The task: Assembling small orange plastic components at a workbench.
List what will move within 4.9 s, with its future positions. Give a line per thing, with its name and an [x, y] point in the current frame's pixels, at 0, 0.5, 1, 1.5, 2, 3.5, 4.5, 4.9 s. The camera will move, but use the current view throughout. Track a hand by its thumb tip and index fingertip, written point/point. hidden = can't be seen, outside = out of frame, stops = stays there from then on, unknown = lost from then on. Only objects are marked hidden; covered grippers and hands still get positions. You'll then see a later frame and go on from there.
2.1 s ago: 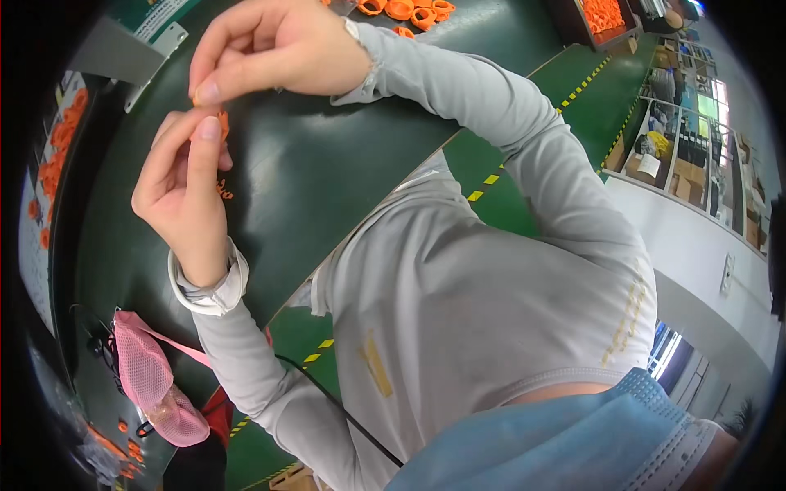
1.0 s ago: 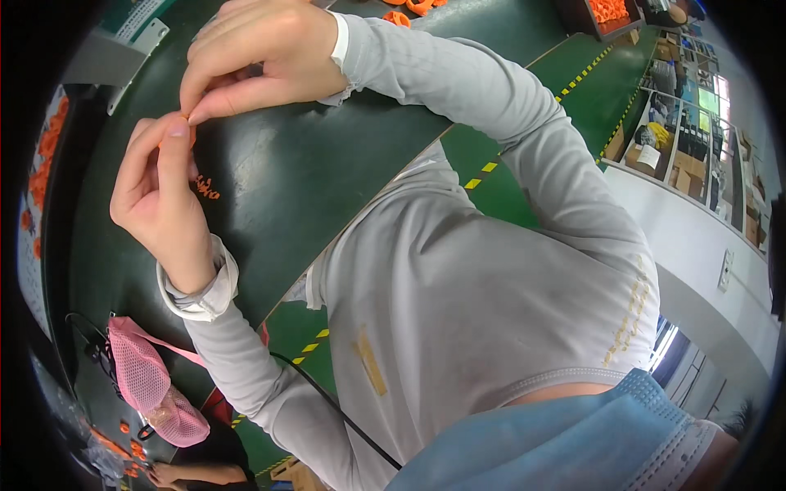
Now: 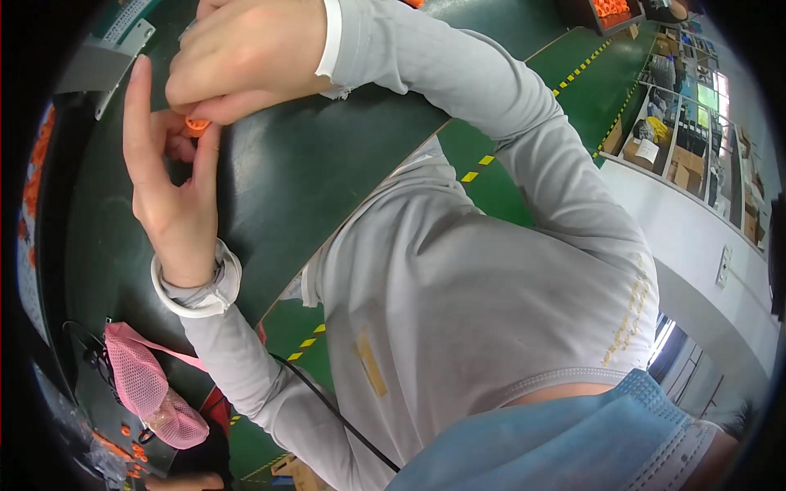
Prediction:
left hand: [212, 120]/[143, 67] [216, 115]/[163, 51] [218, 116]/[153, 59] [219, 120]/[175, 68] [197, 134]/[189, 132] [189, 140]/[188, 150] [198, 146]/[198, 150] [195, 146]/[190, 149]
right hand: [201, 109]/[208, 90] [198, 100]/[209, 89] [200, 101]/[208, 76] [215, 107]/[212, 88] [201, 132]/[193, 117] [213, 143]/[201, 128] [223, 136]/[206, 114] [222, 136]/[203, 115]

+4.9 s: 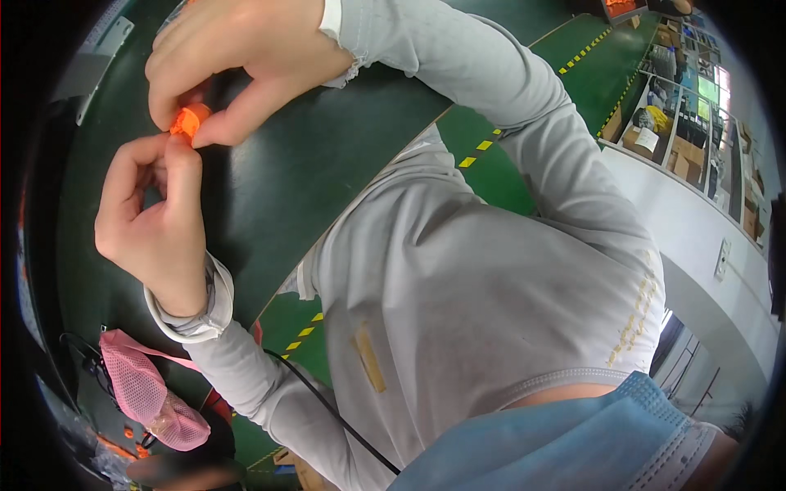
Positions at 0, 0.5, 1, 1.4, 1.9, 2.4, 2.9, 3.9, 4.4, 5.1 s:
orange plastic shell: [189, 122] [185, 124] [179, 127] [174, 143] [147, 111] hidden hidden hidden hidden hidden
orange plastic shell: hidden hidden hidden hidden hidden hidden hidden [104, 154] [113, 145] [131, 144]
left hand: [179, 141]/[173, 146] [173, 142]/[172, 142] [164, 120]/[161, 124] [148, 131]/[151, 133] [132, 156]/[138, 142] unknown
right hand: [205, 130]/[183, 109] [200, 140]/[169, 131] [190, 123]/[162, 129] [190, 140]/[153, 142] [167, 131]/[140, 93] [165, 117]/[133, 84] [202, 79]/[179, 77] [113, 126]/[125, 107] [144, 130]/[132, 115] [158, 165]/[120, 143]

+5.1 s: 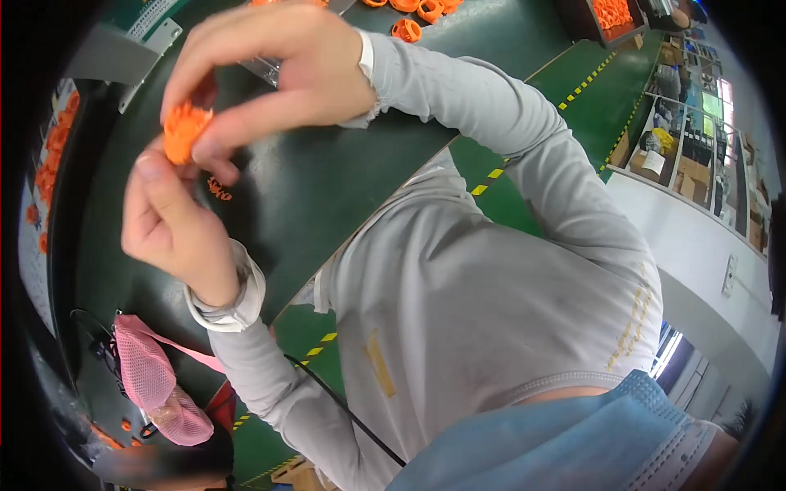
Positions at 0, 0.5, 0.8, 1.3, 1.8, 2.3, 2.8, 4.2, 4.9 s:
orange plastic shell: [185, 133] [83, 183] [61, 205] [81, 184] [188, 131] [199, 133] [183, 142] [185, 137] [193, 129]
left hand: [150, 152]/[191, 110] [79, 192]/[87, 162] [57, 225]/[68, 192] [68, 209]/[87, 155] [164, 133]/[178, 101] [181, 130]/[192, 105] [152, 152]/[175, 110] [175, 135]/[179, 109] [206, 123]/[177, 119]
right hand: [213, 153]/[178, 128] [196, 150]/[182, 137] [236, 169]/[228, 168] [206, 147]/[204, 140] [198, 72]/[196, 61] [204, 82]/[205, 69] [207, 83]/[193, 74] [203, 100]/[207, 81] [196, 106]/[200, 89]

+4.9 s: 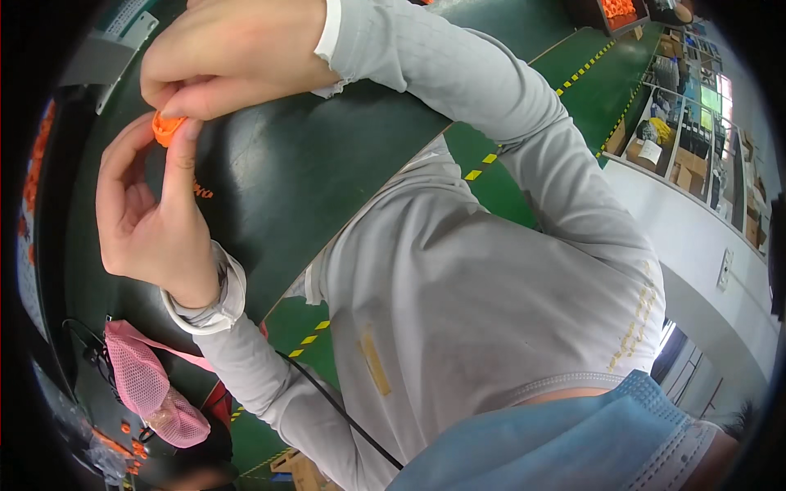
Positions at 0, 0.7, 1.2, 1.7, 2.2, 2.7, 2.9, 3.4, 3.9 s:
orange plastic shell: [168, 128] [172, 132] [173, 134] [175, 134] [186, 132] [194, 132] [200, 133] [196, 131] [204, 131]
left hand: [182, 120]/[152, 118] [186, 121]/[158, 119] [189, 122]/[159, 119] [191, 122]/[156, 123] [202, 121]/[166, 121] [213, 120]/[176, 119] [214, 123]/[179, 119] [210, 124]/[180, 117] [206, 130]/[183, 119]
right hand: [169, 103]/[174, 84] [171, 109]/[175, 81] [171, 112]/[175, 87] [174, 119]/[172, 104] [180, 119]/[186, 111] [192, 118]/[191, 117] [205, 106]/[203, 91] [198, 108]/[197, 93] [212, 106]/[205, 96]

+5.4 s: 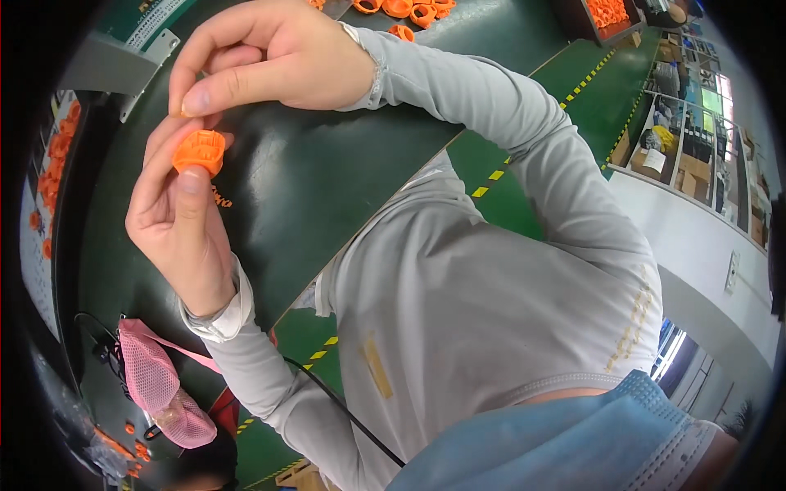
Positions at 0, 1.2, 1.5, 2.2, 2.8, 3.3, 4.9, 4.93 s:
orange plastic shell: [199, 152] [204, 138] [199, 132] [207, 137] [215, 139] [223, 139] [231, 144] [231, 144]
left hand: [186, 161]/[193, 118] [204, 139]/[198, 116] [204, 136]/[193, 113] [222, 131]/[194, 121] [228, 130]/[204, 120] [235, 137]/[212, 131] [217, 150]/[215, 147] [217, 151]/[216, 148]
right hand: [189, 95]/[172, 93] [213, 98]/[206, 86] [213, 110]/[213, 97] [217, 116]/[216, 95] [220, 121]/[219, 101] [222, 133]/[226, 115] [237, 151]/[237, 137] [237, 150]/[238, 137]

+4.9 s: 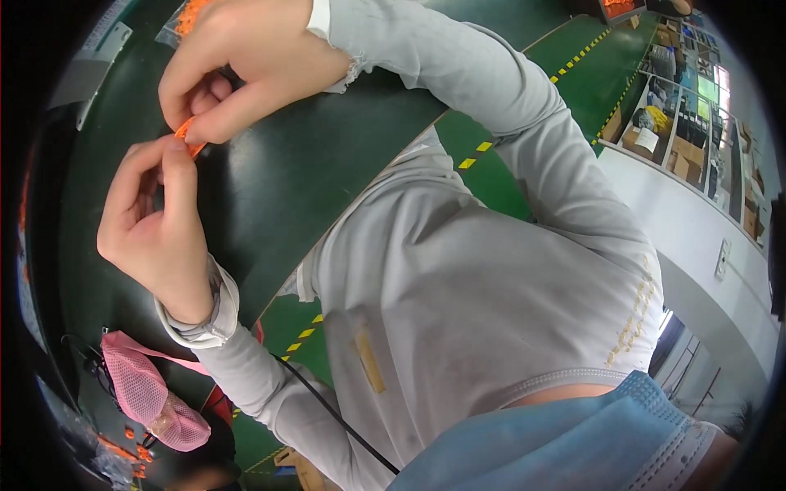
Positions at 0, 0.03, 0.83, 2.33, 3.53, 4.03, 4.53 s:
orange plastic shell: [189, 136] [190, 136] [193, 145] [188, 141] [154, 131] [169, 149] [181, 150]
left hand: [174, 145]/[173, 141] [175, 145]/[174, 142] [181, 144]/[180, 141] [175, 156]/[170, 157] [165, 148]/[155, 130] [177, 150]/[161, 138] [201, 144]/[173, 143]
right hand: [195, 145]/[197, 126] [195, 144]/[198, 126] [194, 142]/[207, 109] [210, 141]/[195, 115] [180, 128]/[155, 90] [177, 140]/[169, 115] [185, 136]/[188, 104]

